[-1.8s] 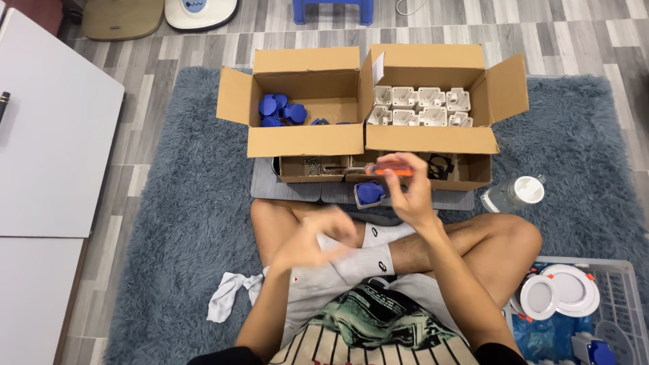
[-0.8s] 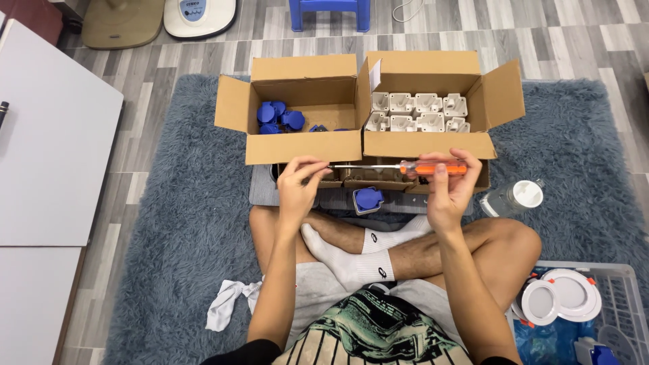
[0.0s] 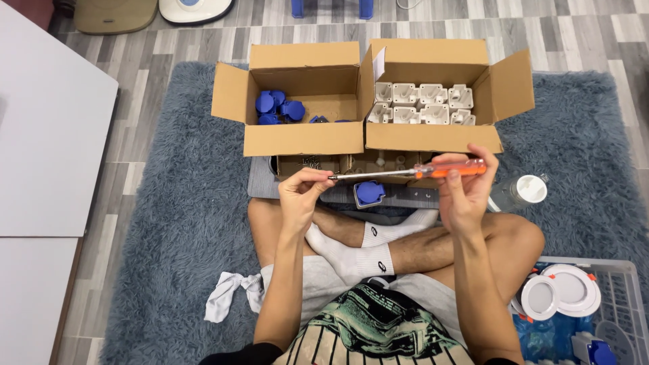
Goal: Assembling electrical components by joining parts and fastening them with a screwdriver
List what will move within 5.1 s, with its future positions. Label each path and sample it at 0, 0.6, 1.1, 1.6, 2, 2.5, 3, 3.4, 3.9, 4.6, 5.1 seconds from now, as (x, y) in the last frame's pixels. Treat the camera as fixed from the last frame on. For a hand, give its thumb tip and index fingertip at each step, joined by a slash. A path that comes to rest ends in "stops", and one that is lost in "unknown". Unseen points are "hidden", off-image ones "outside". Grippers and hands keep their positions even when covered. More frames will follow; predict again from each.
orange-handled screwdriver: (421, 171) (449, 158) (421, 143) (407, 144) (386, 154) (383, 156) (380, 153) (381, 159) (381, 152) stops
small metal screw: (332, 177) (387, 183) (378, 168) (384, 168) (379, 177) hidden hidden hidden hidden hidden hidden
left hand: (332, 180)/(327, 178) (369, 209)/(358, 186) (387, 198)/(366, 175) (383, 197)/(372, 177) (382, 201)/(370, 180) (383, 200)/(367, 182) (382, 201)/(365, 183) (382, 199)/(365, 183) (377, 196)/(365, 184) stops
right hand: (457, 170)/(478, 148) (478, 146)/(517, 114) (437, 133)/(460, 103) (416, 138)/(428, 105) (391, 150)/(389, 114) (377, 151)/(370, 118) (366, 153)/(364, 118) (392, 157)/(369, 125) (365, 144)/(364, 117) (361, 146)/(365, 117) (375, 153)/(365, 125)

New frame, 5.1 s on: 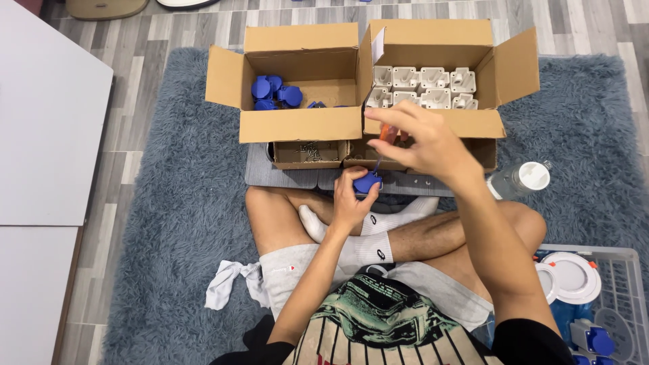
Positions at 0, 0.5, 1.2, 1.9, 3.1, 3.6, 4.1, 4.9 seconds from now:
orange-handled screwdriver: (384, 142) (380, 152) (379, 152) (378, 152) (376, 154) (378, 152) (377, 150) (393, 148)
right hand: (375, 141)/(364, 111) (391, 152)/(365, 116) (392, 153)/(364, 119) (388, 153)/(361, 126) (382, 153)/(363, 121) (370, 155)/(357, 122) (364, 147)/(367, 121) (387, 135)/(412, 99)

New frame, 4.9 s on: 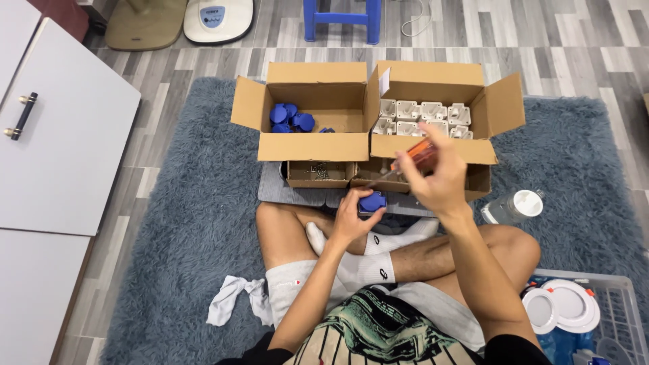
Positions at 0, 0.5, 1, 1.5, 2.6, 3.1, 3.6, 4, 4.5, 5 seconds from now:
orange-handled screwdriver: (399, 166) (367, 164) (365, 167) (366, 169) (411, 165) (425, 170) (434, 168) (433, 168) (412, 162) (395, 167)
small metal screw: hidden hidden hidden hidden (335, 171) (340, 176) (353, 186) (378, 192) (374, 184) (377, 186)
left hand: (383, 211)/(371, 193) (380, 221)/(370, 194) (385, 218)/(360, 188) (353, 183)/(343, 173) (336, 174)/(337, 167) (338, 180)/(338, 174) (355, 192)/(351, 186) (369, 211)/(360, 185) (379, 213)/(366, 189) (380, 213)/(369, 193)
right hand: (393, 154)/(417, 123) (367, 167)/(381, 152) (364, 170)/(375, 157) (369, 167)/(379, 153) (434, 159)/(457, 145) (458, 166)/(479, 153) (462, 162)/(493, 137) (445, 158)/(480, 127) (421, 154)/(440, 127) (400, 162)/(406, 134)

